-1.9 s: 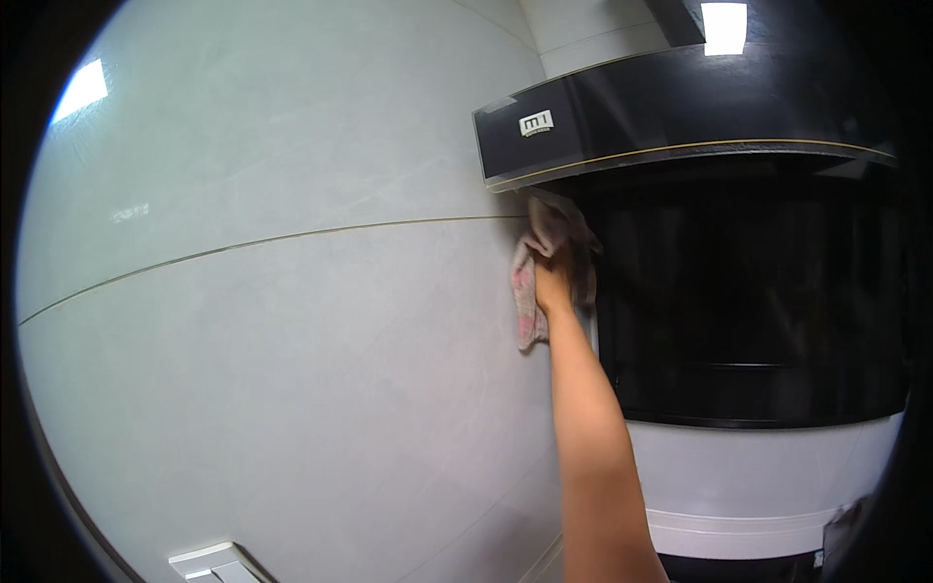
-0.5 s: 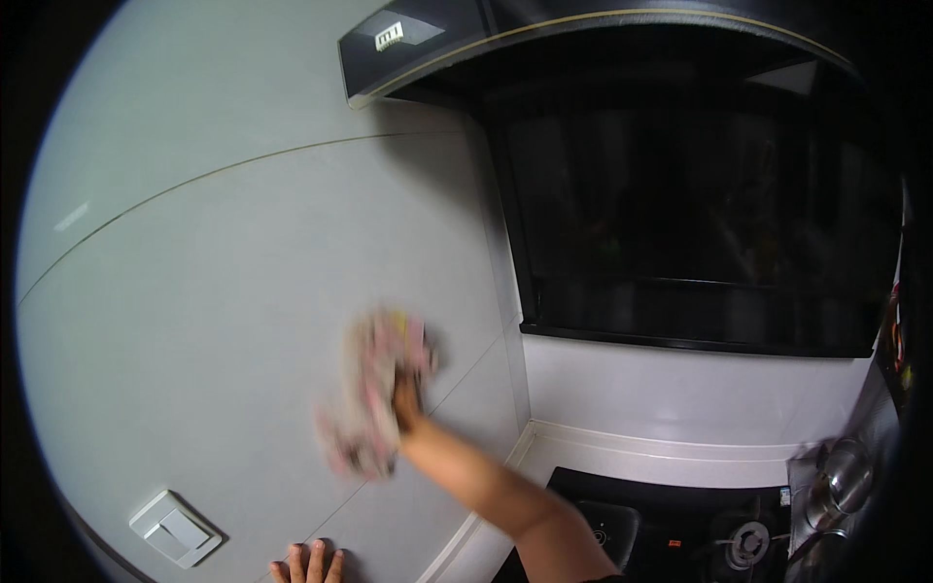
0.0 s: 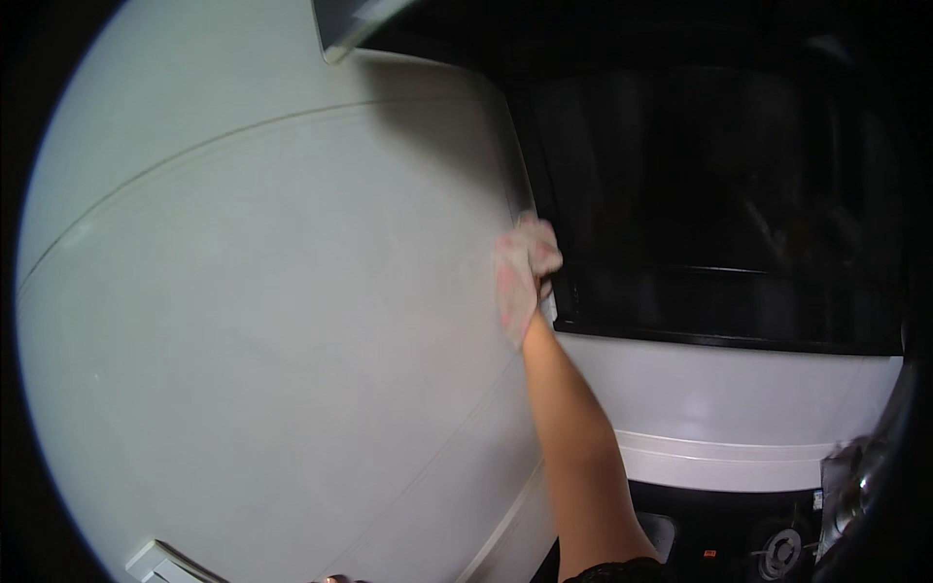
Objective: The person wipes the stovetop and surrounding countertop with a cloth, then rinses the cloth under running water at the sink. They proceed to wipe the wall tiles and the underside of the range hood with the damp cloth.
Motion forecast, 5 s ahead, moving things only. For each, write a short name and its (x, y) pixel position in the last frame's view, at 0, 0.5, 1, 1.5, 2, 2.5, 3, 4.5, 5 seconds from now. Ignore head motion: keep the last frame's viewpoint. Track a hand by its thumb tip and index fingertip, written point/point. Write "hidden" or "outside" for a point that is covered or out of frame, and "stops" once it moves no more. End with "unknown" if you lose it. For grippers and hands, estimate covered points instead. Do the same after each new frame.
pink and beige cleaning cloth: (525, 271) (446, 546) (558, 411) outside (461, 381) (406, 555) (313, 553) hidden outside
left hand: outside outside outside outside/(345, 582) outside outside outside outside outside
right hand: (516, 257)/(512, 247) (435, 480)/(436, 468) (544, 371)/(547, 362) (399, 579)/(406, 568) (400, 402)/(421, 377) (375, 537)/(401, 512) (276, 574)/(282, 536) unknown

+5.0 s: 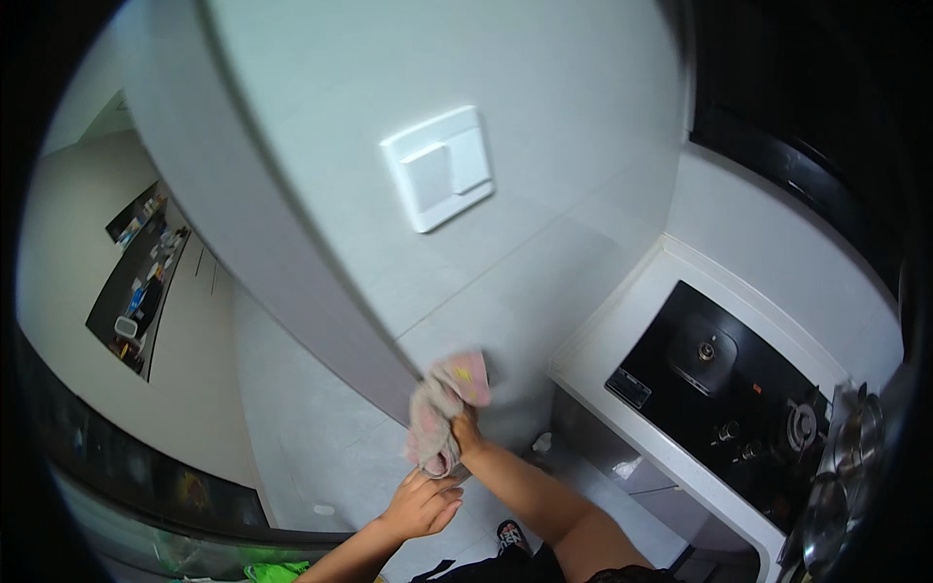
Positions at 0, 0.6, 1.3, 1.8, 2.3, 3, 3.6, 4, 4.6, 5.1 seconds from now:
pink and beige cleaning cloth: (443, 408) (510, 389) (511, 296) (540, 224) (478, 401) (495, 425) (506, 439) (492, 380) (521, 385) (515, 381)
left hand: (456, 503)/(456, 496) (465, 474)/(465, 465) (476, 458)/(465, 417) (457, 382)/(458, 332) (405, 385)/(411, 360) (430, 393)/(449, 376) (419, 403)/(444, 381) (444, 418)/(472, 392) (469, 428)/(493, 401) (460, 428)/(478, 410)
right hand: (421, 399)/(426, 365) (474, 400)/(480, 391) (459, 322)/(474, 275) (504, 236)/(541, 207) (455, 387)/(462, 377) (494, 405)/(490, 408) (506, 424)/(505, 420) (465, 381)/(489, 362) (505, 377)/(526, 366) (493, 385)/(501, 369)

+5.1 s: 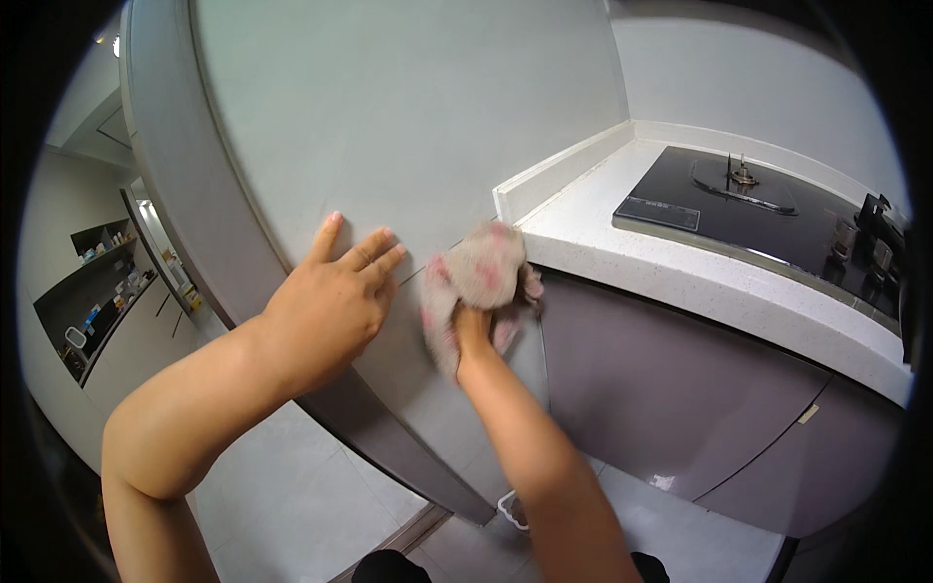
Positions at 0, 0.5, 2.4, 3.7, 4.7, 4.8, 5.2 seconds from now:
pink and beige cleaning cloth: (475, 284) (484, 253) (426, 315) (394, 397) (421, 436) (417, 431) (428, 437)
left hand: (350, 333)/(382, 281) (341, 325)/(352, 275) (311, 289)/(322, 241) (309, 272)/(323, 245) (305, 280)/(319, 249) stops
right hand: (434, 288)/(449, 268) (489, 258)/(497, 226) (366, 329)/(404, 282) (344, 434)/(350, 391) (393, 444)/(406, 430) (391, 453)/(400, 422) (402, 446)/(413, 421)

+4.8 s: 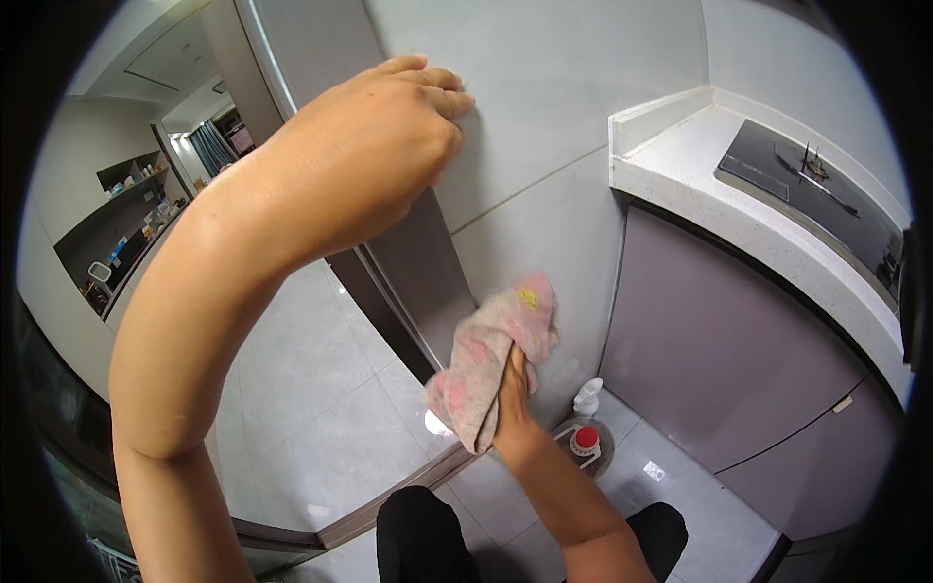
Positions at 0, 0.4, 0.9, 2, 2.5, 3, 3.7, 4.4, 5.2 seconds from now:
pink and beige cleaning cloth: (488, 357) (494, 366) (482, 327) (518, 404) (512, 392) (525, 392) (523, 375) (529, 387) (515, 404)
left hand: (415, 163)/(439, 133) (422, 160)/(445, 134) (407, 168)/(424, 147) (419, 159)/(436, 139) (426, 157)/(458, 125) (426, 147)/(464, 120) (423, 148)/(457, 134) (466, 334)/(479, 324) (465, 364)/(468, 297)
right hand: (456, 380)/(470, 346) (466, 373)/(478, 347) (463, 329)/(466, 302) (493, 390)/(520, 369) (484, 402)/(495, 391) (508, 406)/(512, 406) (485, 381)/(497, 380) (475, 407)/(485, 404) (487, 390)/(507, 372)

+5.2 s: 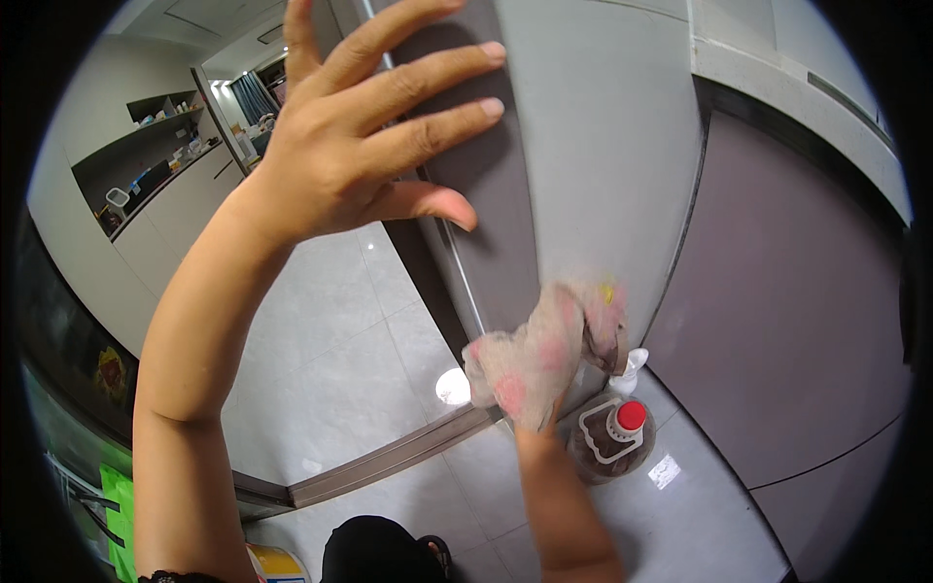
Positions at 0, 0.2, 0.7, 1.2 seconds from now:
pink and beige cleaning cloth: (542, 353) (533, 364) (541, 311) (520, 245)
left hand: (485, 221)/(505, 98) (480, 226)/(496, 106) (481, 218)/(490, 101) (455, 226)/(466, 120)
right hand: (507, 327)/(538, 308) (518, 342)/(545, 327) (523, 308)/(554, 281) (454, 313)/(473, 253)

